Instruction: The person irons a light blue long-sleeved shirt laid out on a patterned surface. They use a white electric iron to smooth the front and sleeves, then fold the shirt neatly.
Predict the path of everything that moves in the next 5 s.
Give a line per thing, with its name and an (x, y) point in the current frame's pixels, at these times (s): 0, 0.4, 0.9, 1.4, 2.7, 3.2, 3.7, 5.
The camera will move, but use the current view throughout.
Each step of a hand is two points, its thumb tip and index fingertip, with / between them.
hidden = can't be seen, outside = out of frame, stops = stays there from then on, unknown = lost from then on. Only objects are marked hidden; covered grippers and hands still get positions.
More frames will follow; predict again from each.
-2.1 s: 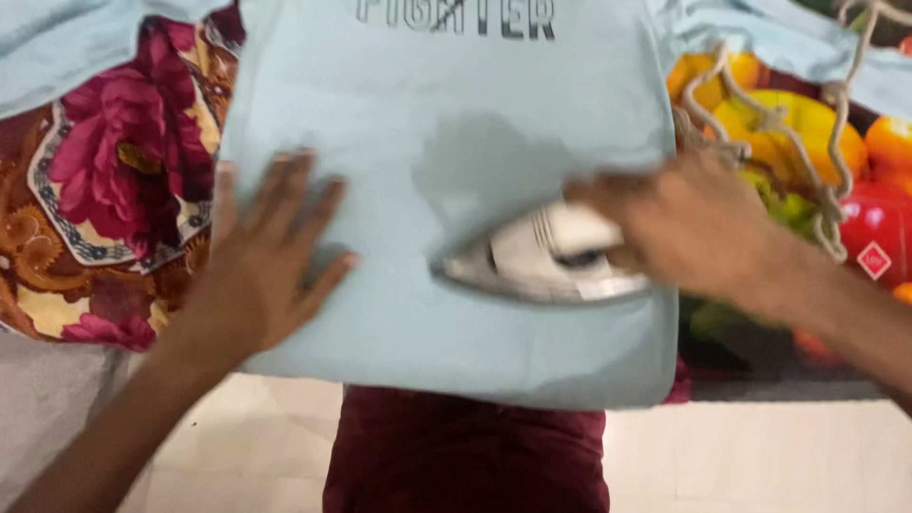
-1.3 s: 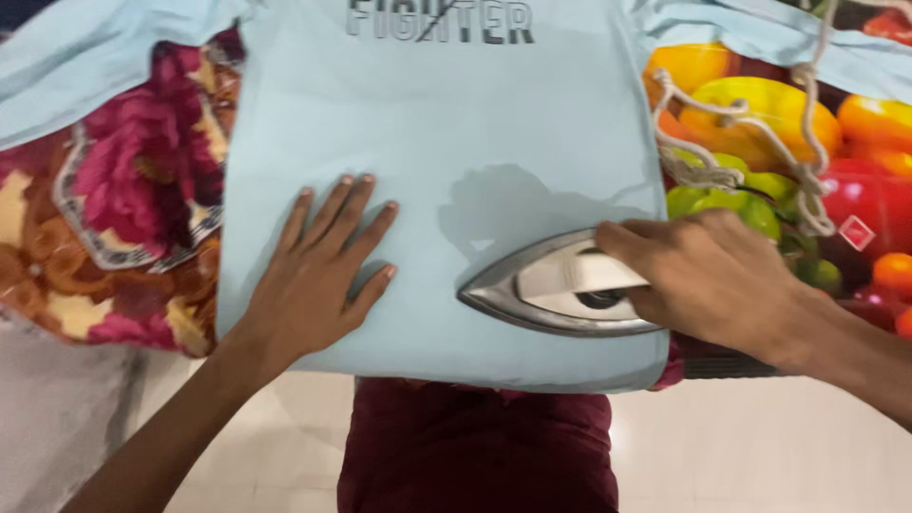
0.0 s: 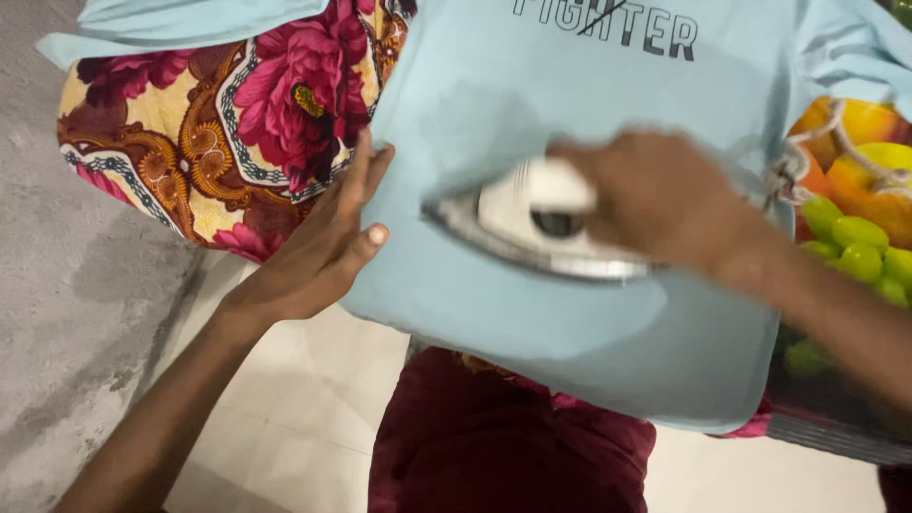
white electric iron: (549, 221) (448, 235) (720, 333) (910, 334) outside outside outside outside
white iron power cord: (841, 150) (841, 150) (841, 150) (841, 150) (841, 150) (841, 150) (841, 150) outside
left hand: (383, 231)/(354, 133) (303, 174)/(341, 114) (410, 230)/(426, 185) (680, 187)/(710, 114) outside outside (902, 2)/outside outside
right hand: (586, 219)/(555, 177) (488, 199)/(449, 160) (767, 340)/(730, 279) (851, 334)/(890, 265) outside outside outside outside

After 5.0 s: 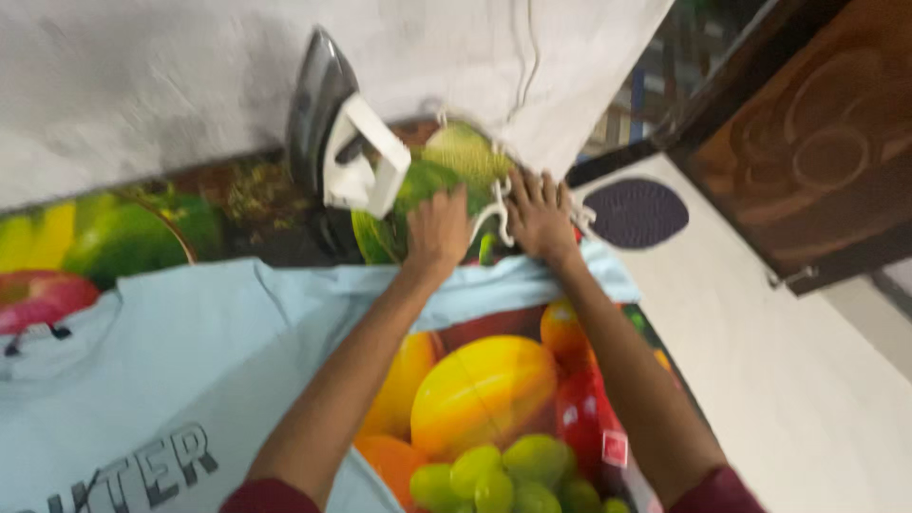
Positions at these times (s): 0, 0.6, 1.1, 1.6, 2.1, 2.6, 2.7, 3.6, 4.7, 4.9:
light blue long-sleeved shirt: (157, 427) (157, 427) outside outside outside outside outside outside (481, 510) outside
white iron power cord: (499, 207) (463, 200) stops
left hand: (468, 208)/(462, 193) (326, 465)/(311, 395) outside outside outside outside outside unknown
right hand: (509, 208)/(516, 172) (528, 282)/(535, 242) (312, 343)/(313, 306) (266, 307)/(276, 275) (330, 343)/(343, 325) (646, 361)/(659, 348) (785, 390)/(796, 385) outside (502, 273)/(519, 241) (507, 307)/(514, 273)

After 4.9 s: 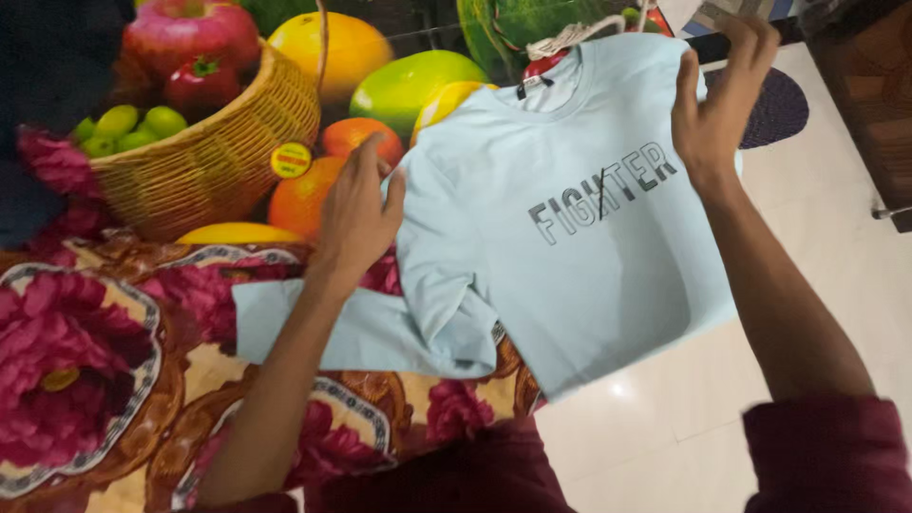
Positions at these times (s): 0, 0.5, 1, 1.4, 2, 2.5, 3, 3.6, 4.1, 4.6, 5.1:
light blue long-sleeved shirt: (577, 235) (577, 235) (525, 269) (523, 256) (531, 285) (577, 233) (575, 236) (579, 219) (582, 214) stops
left hand: (403, 165)/(383, 133) (310, 307)/(325, 286) (169, 361)/(183, 335) (74, 378)/(62, 359) (294, 343)/(277, 235) (426, 237)/(433, 214) (465, 215)/(469, 202) (458, 185)/(458, 162) (488, 291)/(499, 274) (432, 210)/(429, 197) (419, 202)/(415, 195)
right hand: (686, 68)/(716, 30) (464, 289)/(466, 255) (300, 404)/(288, 324) (372, 296)/(367, 258) (335, 336)/(316, 283) (786, 238)/(778, 221) (715, 309)/(716, 285) (774, 273)/(824, 270) (579, 264)/(604, 207) (520, 298)/(508, 280) (515, 306)/(510, 281)

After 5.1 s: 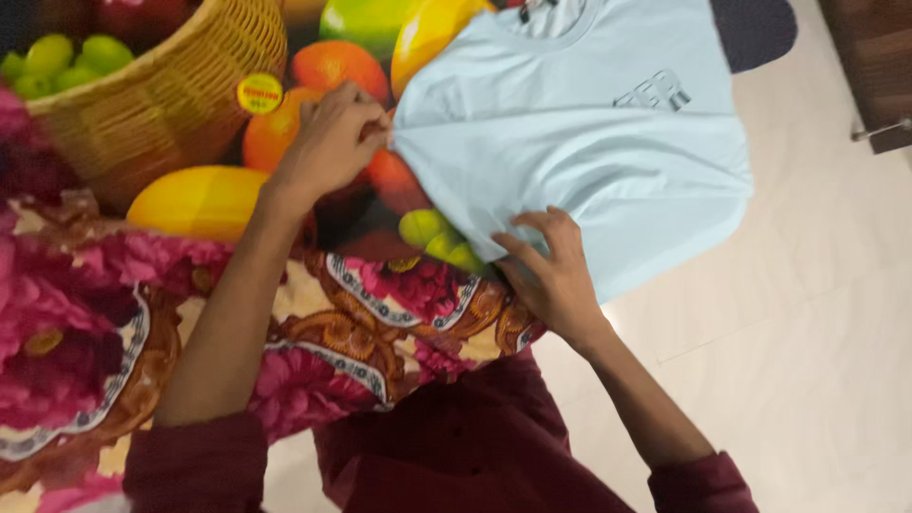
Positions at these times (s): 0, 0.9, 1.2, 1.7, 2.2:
left hand: (387, 140)/(382, 131) (526, 235)/(530, 164) (531, 255)/(537, 178) (534, 264)/(546, 183) (545, 252)/(567, 194)
right hand: (503, 263)/(497, 237) (777, 172)/(777, 180) (760, 160)/(730, 170) (842, 128)/(856, 118) (776, 146)/(808, 129)

